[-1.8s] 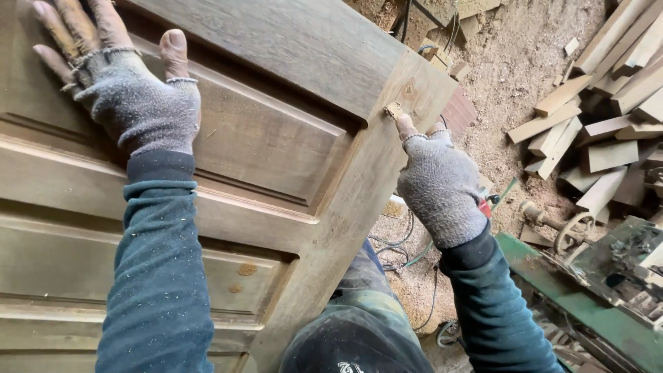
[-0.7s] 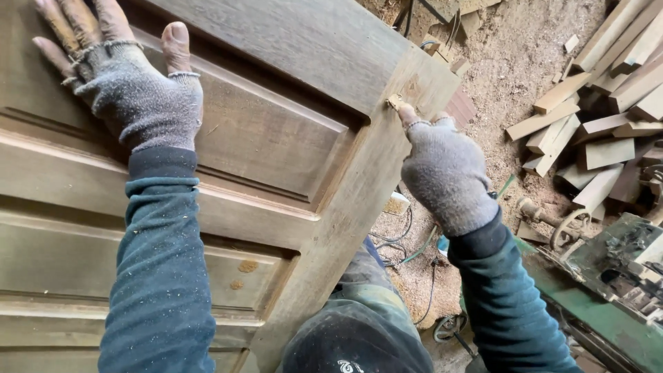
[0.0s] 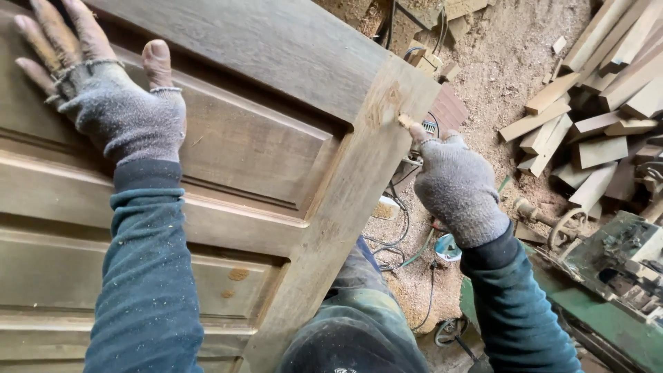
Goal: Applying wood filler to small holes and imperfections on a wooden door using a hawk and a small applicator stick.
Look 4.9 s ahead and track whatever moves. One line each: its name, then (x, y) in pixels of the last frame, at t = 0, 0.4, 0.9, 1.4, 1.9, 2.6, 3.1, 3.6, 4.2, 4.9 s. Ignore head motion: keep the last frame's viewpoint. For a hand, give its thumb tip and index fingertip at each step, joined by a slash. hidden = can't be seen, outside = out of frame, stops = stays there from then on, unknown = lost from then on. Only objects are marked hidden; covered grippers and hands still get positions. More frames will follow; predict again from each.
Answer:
thin wooden applicator stick: (421, 135) (450, 207) outside outside outside outside outside outside (411, 306) (322, 263)
left hand: (155, 33)/outside (93, 63)/(45, 14) outside/(239, 275) outside outside outside outside outside/(261, 353) (396, 314)/(391, 274) (272, 358)/(263, 338)
right hand: (434, 168)/(405, 118) (429, 226)/(428, 200) outside outside outside outside outside outside (410, 327)/(417, 302) (338, 278)/(316, 259)

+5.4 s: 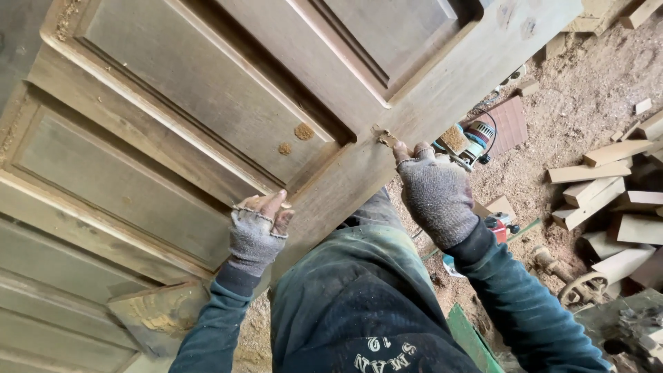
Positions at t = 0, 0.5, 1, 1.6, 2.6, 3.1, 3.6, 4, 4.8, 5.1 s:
thin wooden applicator stick: (398, 149) (386, 144) (366, 68) (344, 56) (282, 62) outside outside outside outside outside
left hand: (294, 215)/(286, 194) (260, 114)/(259, 98) (332, 119)/(340, 117) (366, 158)/(359, 158) (217, 56)/outside outside outside outside outside outside
right hand: (409, 173)/(397, 147) (389, 135)/(374, 122) (371, 55)/(358, 29) (345, 43)/(330, 2) (299, 72)/(273, 49) outside outside outside outside outside

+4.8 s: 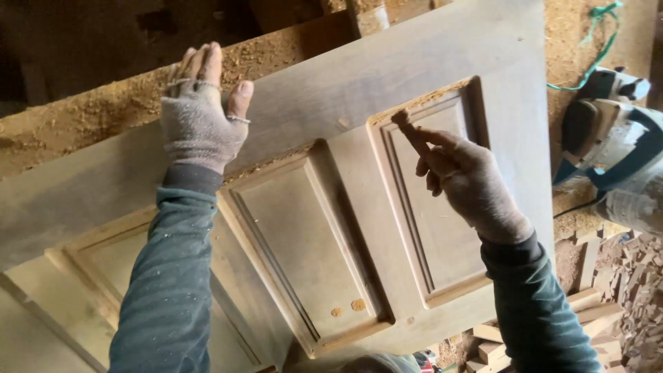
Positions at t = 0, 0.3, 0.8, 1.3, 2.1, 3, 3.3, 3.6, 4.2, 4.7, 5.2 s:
thin wooden applicator stick: (425, 150) (474, 178) (544, 107) (518, 90) (559, 114) (501, 222) (502, 229) (501, 227) (555, 85) (564, 74) (569, 72)
left hand: (244, 87)/(216, 48) (248, 87)/(220, 49) (250, 90)/(221, 56) (249, 89)/(224, 54) (247, 89)/(222, 58) (476, 176)/(453, 169) (478, 183)/(453, 178) (471, 187)/(446, 181) (271, 28)/(256, 11) (277, 24)/(257, 17) (279, 24)/(257, 16)
right hand: (431, 155)/(411, 137) (476, 164)/(468, 149) (539, 97)/(537, 79) (511, 105)/(521, 61) (550, 135)/(565, 97) (496, 227)/(501, 212) (502, 232)/(505, 220) (500, 231)/(503, 217) (541, 107)/(541, 73) (570, 92)/(533, 40) (577, 86)/(552, 68)

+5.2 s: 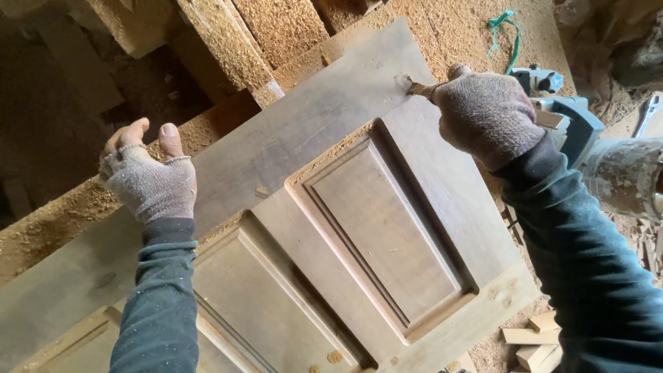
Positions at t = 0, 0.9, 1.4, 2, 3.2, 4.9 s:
thin wooden applicator stick: (451, 97) (451, 87) (444, 87) (461, 90) (426, 74) hidden
left hand: (166, 125)/(146, 122) (169, 123)/(147, 121) (167, 124)/(146, 120) (168, 124)/(146, 121) (167, 124)/(145, 119) outside
right hand: (459, 110)/(437, 95) (466, 100)/(419, 74) (460, 101)/(399, 71) (470, 99)/(415, 80) (438, 85)/(381, 58) unknown

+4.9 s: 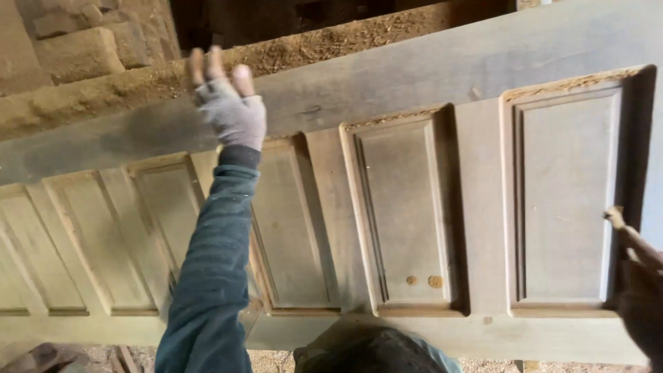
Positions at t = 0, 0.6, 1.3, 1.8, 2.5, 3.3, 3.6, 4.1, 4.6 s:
thin wooden applicator stick: hidden (353, 159) (333, 136) (319, 121) (331, 115) (328, 112) (316, 118) (328, 130) (335, 155)
left hand: (245, 68)/(222, 47) (159, 82)/(123, 70) (161, 77)/(129, 72) (159, 78)/(131, 77) (157, 79)/(145, 86) (160, 88)/(138, 79) (157, 86)/(140, 83) (163, 96)/(142, 84) (169, 94)/(172, 110)

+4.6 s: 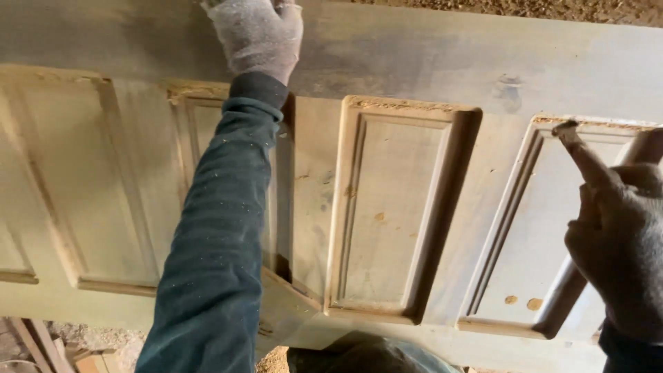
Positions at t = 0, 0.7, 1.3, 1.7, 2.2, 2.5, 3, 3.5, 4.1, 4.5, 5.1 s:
thin wooden applicator stick: (599, 169) (333, 110) (325, 121) (411, 177) (340, 225) (337, 220) (339, 233) (203, 189) (115, 99) (114, 100) (98, 96)
left hand: outside/(276, 19) outside outside outside (163, 121)/(127, 66) (83, 87)/(24, 55) (134, 141)/(101, 82) outside outside outside outside
right hand: (587, 192)/(568, 132) (357, 127)/(302, 84) (346, 131)/(289, 86) (401, 182)/(377, 144) (362, 243)/(320, 194) (347, 244)/(316, 191) (340, 273)/(323, 205) (207, 192)/(178, 158) (131, 106)/(66, 65) (134, 112)/(73, 70) (117, 98)/(49, 67)

